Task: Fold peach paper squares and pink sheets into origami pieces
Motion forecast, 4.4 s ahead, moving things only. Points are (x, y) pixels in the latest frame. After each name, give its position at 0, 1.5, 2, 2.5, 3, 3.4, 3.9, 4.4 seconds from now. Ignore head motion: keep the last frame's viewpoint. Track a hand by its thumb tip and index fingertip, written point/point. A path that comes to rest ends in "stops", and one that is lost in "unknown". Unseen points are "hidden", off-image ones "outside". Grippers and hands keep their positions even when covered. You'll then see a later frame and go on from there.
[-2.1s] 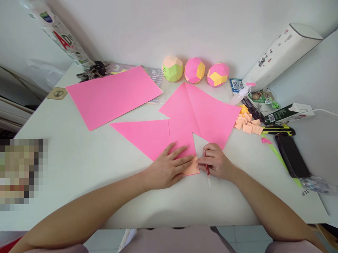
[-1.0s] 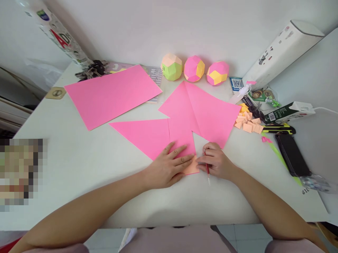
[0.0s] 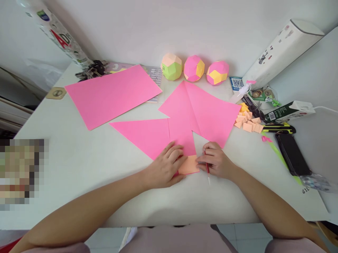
left hand: (185, 175)/(188, 159) (180, 170)/(189, 160) stops

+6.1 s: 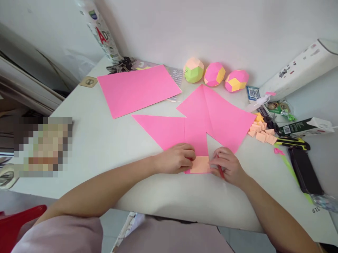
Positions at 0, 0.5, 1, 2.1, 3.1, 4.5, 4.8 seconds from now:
peach paper rectangle: (200, 164) (199, 160) (199, 161) (199, 161) (197, 166) (206, 164) (207, 162)
red pen refill: (221, 172) (210, 177) (207, 180) (207, 179) (214, 161) (216, 172) (219, 167)
large folded pink sheet: (178, 134) (178, 134) (178, 134) (178, 134) (178, 134) (180, 148) (181, 148)
left hand: (194, 165)/(187, 170) (192, 165)/(186, 169) (191, 163)/(186, 169) (192, 164)/(186, 168) (194, 166)/(189, 168) (172, 131)/(167, 121) (166, 123)/(165, 124)
right hand: (212, 169)/(209, 168) (194, 172)/(197, 177) (194, 172)/(201, 178) (193, 173)/(201, 178) (202, 159)/(208, 164) (214, 163)/(209, 163) (215, 160)/(210, 161)

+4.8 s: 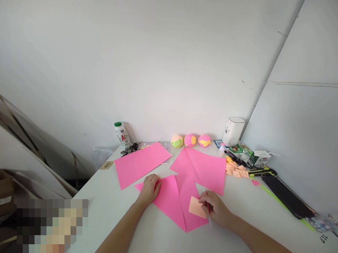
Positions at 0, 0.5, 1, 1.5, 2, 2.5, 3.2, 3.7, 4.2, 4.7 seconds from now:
peach paper rectangle: (198, 207) (211, 183) (200, 208) (198, 213) (196, 210) (180, 199) (175, 199) stops
red pen refill: (209, 209) (224, 192) (212, 212) (208, 216) (205, 211) (183, 198) (184, 192) (184, 198) stops
large folded pink sheet: (175, 202) (202, 203) (210, 228) (210, 233) (211, 232) (207, 218) stops
left hand: (160, 181)/(160, 183) (171, 200)/(172, 203) (176, 242)/(184, 240) (194, 242)/(192, 205) (186, 231)/(179, 197) (186, 229)/(179, 195) (182, 221)/(177, 202) (181, 219)/(178, 197) stops
right hand: (204, 203)/(200, 205) (216, 186)/(215, 186) (205, 205)/(204, 206) (202, 211)/(198, 204) (200, 207)/(196, 202) (177, 193)/(177, 196) (183, 188)/(176, 193) (180, 193)/(176, 192) stops

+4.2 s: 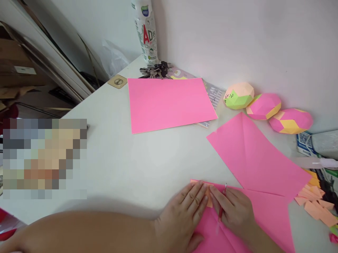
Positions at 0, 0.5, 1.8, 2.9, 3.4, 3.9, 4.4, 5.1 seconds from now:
left hand: (207, 236)/(209, 197) (208, 237)/(209, 197) (199, 231)/(193, 197) (192, 186)/(183, 193) (195, 187)/(186, 192) (195, 190)/(188, 192) stops

